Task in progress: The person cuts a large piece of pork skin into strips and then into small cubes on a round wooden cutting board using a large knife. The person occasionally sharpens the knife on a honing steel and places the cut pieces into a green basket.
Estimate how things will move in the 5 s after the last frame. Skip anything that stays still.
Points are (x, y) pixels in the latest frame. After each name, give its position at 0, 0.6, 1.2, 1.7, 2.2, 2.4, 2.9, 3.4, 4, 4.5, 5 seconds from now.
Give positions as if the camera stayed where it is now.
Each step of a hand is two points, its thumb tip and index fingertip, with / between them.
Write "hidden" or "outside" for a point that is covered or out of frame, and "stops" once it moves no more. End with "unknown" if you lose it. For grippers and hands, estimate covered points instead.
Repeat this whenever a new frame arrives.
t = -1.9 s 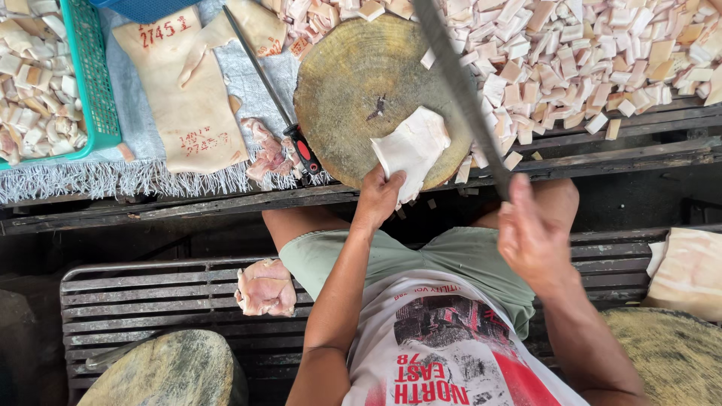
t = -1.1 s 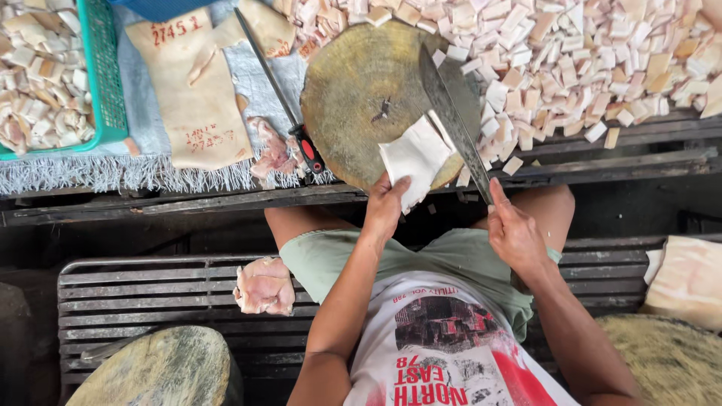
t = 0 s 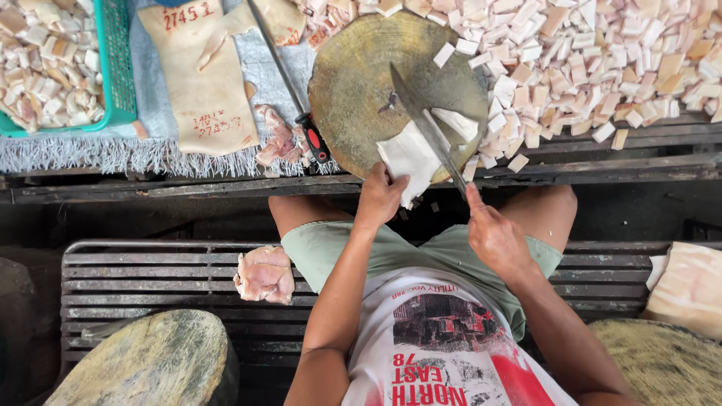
large knife with wooden handle: (438, 143) (442, 125) (429, 132) (436, 136) (458, 101) (421, 130) (445, 123) (471, 116) (451, 117) (456, 129) (434, 133)
small white slab of pork skin: (411, 158) (408, 148) (412, 150) (419, 148) (421, 136) (416, 139) (418, 141) (429, 153) (406, 165) stops
left hand: (407, 175)/(392, 173) (404, 171)/(398, 165) (413, 159)/(400, 162) (415, 156)/(406, 156) (417, 142)/(401, 146) (403, 148)/(383, 147) (380, 136)/(356, 126) (427, 136)/(413, 122) (387, 185)/(378, 167) (391, 183)/(381, 164) (394, 178)/(388, 162)
right hand: (472, 216)/(470, 178) (481, 219)/(477, 182) (472, 215)/(469, 177) (475, 212)/(472, 174) (493, 196)/(495, 159) (470, 210)/(465, 174) (480, 200)/(480, 173) (490, 192)/(494, 156) (494, 219)/(499, 189) (496, 222)/(498, 184) (480, 223)/(480, 189)

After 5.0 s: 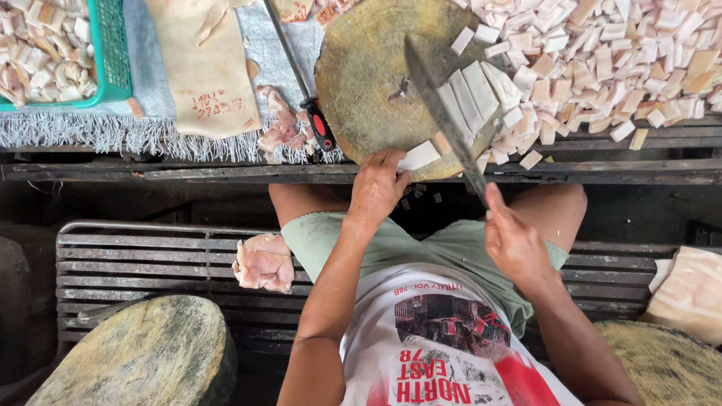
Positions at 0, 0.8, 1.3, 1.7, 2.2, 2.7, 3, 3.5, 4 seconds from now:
large knife with wooden handle: (451, 130) (457, 133) (555, 138) (521, 129) (411, 154) (477, 104) (487, 121) (501, 110) (503, 112)
white strip of pork skin: (452, 111) (452, 111) (451, 112) (458, 108) (351, 105) (434, 140) (431, 145) stops
left hand: (406, 173)/(401, 156) (412, 169)/(404, 156) (439, 106)/(438, 78) (443, 98)/(437, 91) (346, 107)/(343, 99) (415, 167)/(410, 141) (408, 168)/(407, 145) (416, 165)/(412, 142) (419, 162)/(414, 144)
right hand: (492, 224)/(495, 189) (485, 225)/(492, 204) (546, 208)/(568, 172) (520, 211)/(541, 174) (458, 226)/(452, 188) (506, 197)/(514, 160) (506, 217)/(518, 194) (512, 219)/(528, 203) (510, 216)/(530, 197)

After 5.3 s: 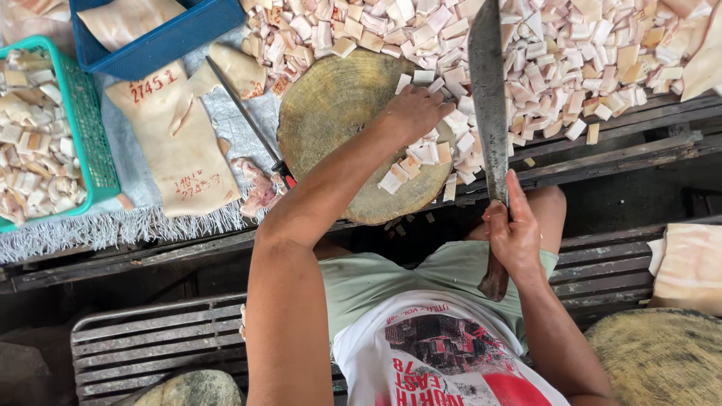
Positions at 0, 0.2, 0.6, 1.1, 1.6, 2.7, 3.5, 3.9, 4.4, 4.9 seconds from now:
large knife with wooden handle: (492, 141) (487, 135) (435, 153) (400, 175) (437, 160) (427, 180) (461, 152) (436, 162) (380, 189) (428, 170)
white strip of pork skin: hidden hidden (377, 125) (316, 137) (398, 193) (387, 200) hidden hidden hidden hidden
white strip of pork skin: hidden hidden (371, 139) (293, 191) (293, 191) (293, 191) (359, 184) (398, 195) (336, 218) (374, 198)
white strip of pork skin: hidden hidden (373, 143) (304, 178) (304, 178) (304, 178) (304, 178) (304, 178) (350, 203) (420, 158)
left hand: (424, 120)/(451, 106) (415, 133)/(430, 121) (368, 148)/(360, 122) (317, 141)/(312, 137) (394, 208)/(388, 178) (387, 206)/(377, 188) (370, 179)/(364, 166) (392, 198)/(393, 185) (333, 211)/(328, 202) (366, 199)/(368, 185)
right hand: (494, 206)/(511, 173) (488, 203)/(503, 168) (454, 217)/(459, 182) (447, 240)/(439, 206) (473, 233)/(471, 198) (475, 257)/(469, 222) (497, 232)/(495, 196) (480, 243)/(477, 208) (456, 254)/(443, 230) (478, 243)/(468, 211)

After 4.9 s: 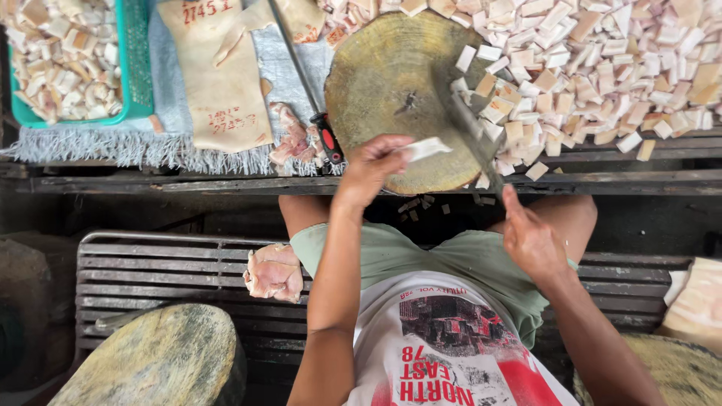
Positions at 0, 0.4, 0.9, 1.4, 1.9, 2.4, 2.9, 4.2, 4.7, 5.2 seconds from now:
large knife with wooden handle: (474, 138) (559, 117) (486, 135) (491, 138) (546, 121) (452, 166) (530, 110) (460, 160) (437, 169) (535, 89)
white strip of pork skin: (422, 149) (448, 155) (436, 159) (432, 158) (430, 163) hidden hidden hidden hidden hidden
white strip of pork skin: (474, 118) (476, 96) (476, 96) (472, 100) (468, 103) (378, 94) (447, 157) (431, 164) (437, 156) hidden
left hand: (407, 155)/(410, 141) (424, 176)/(424, 156) (424, 171)/(422, 156) (428, 166)/(424, 147) (445, 101)/(449, 97) (375, 107)/(374, 85) (429, 175)/(428, 153) (419, 179)/(410, 160) (394, 159)/(390, 152) (435, 120)/(432, 99)
right hand: (511, 221)/(509, 186) (564, 218)/(584, 184) (524, 235)/(531, 197) (523, 228)/(533, 187) (552, 211)/(567, 173) (506, 242)/(503, 208) (553, 211)/(567, 173) (500, 231)/(503, 253) (502, 244)/(497, 211) (538, 167)/(552, 130)

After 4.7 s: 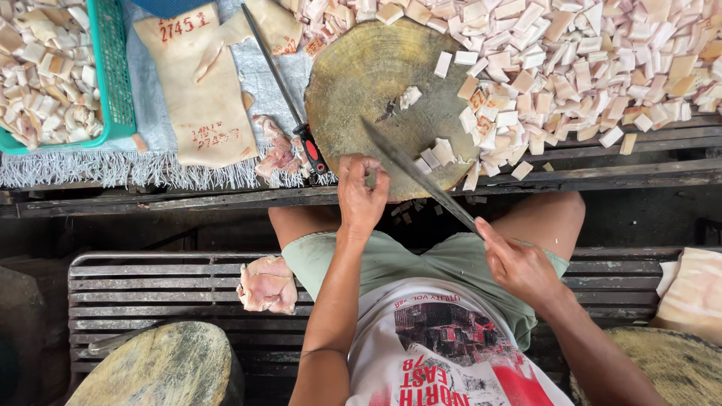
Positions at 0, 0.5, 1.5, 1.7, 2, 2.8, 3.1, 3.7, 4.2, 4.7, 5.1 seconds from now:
large knife with wooden handle: (423, 178) (514, 99) (218, 106) (210, 94) (221, 85) (223, 92) (244, 89) (247, 89) (340, 61) (582, 77) (514, 131)
large stamped sheet of pork skin: (200, 87) (200, 87) (175, 82) (173, 69) (160, 66) (184, 75) (166, 48) (178, 99) (302, 98) (504, 78) (497, 91)
left hand: (381, 170)/(376, 164) (418, 131)/(415, 111) (216, 138)/(211, 117) (210, 125)/(202, 109) (197, 131)/(191, 122) (226, 106)/(204, 93) (187, 95)/(176, 83) (170, 107)/(161, 102) (290, 52)/(289, 33) (424, 83)/(417, 83) (437, 142)/(422, 135)
right hand: (490, 250)/(483, 218) (520, 174)/(532, 138) (250, 142)/(241, 114) (246, 139)/(236, 106) (255, 132)/(250, 97) (256, 136)/(251, 101) (276, 138)/(272, 102) (278, 138)/(273, 101) (360, 121)/(363, 65) (579, 149)/(602, 98) (532, 207)/(543, 173)

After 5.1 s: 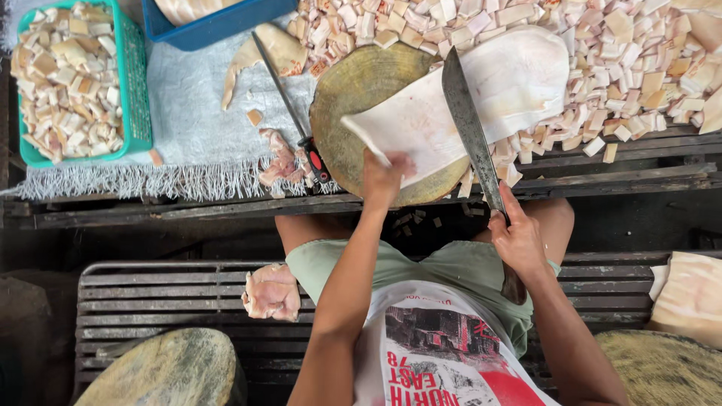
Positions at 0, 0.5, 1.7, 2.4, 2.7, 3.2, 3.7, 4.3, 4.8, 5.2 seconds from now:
large knife with wooden handle: (476, 147) (435, 169) (442, 161) (423, 151) (449, 151) (510, 147) (503, 152) (486, 104) (450, 99) (296, 79)
large stamped sheet of pork skin: (457, 111) (420, 140) (405, 150) (359, 177) (356, 162) (428, 94) (428, 94) (426, 97) (404, 100) (266, 109)
left hand: (405, 158)/(392, 152) (355, 184)/(349, 178) (342, 202)/(335, 191) (341, 195)/(336, 186) (347, 166)/(344, 153) (409, 116)/(401, 108) (433, 157)/(434, 145) (418, 121)/(371, 102) (385, 109)/(374, 100) (248, 117)/(238, 110)
right hand: (497, 218)/(505, 185) (484, 244)/(480, 210) (480, 239)/(479, 206) (469, 224)/(460, 189) (483, 227)/(483, 192) (510, 215)/(528, 184) (503, 213)/(519, 180) (463, 143)/(467, 134) (427, 138)/(434, 133) (296, 134)/(297, 118)

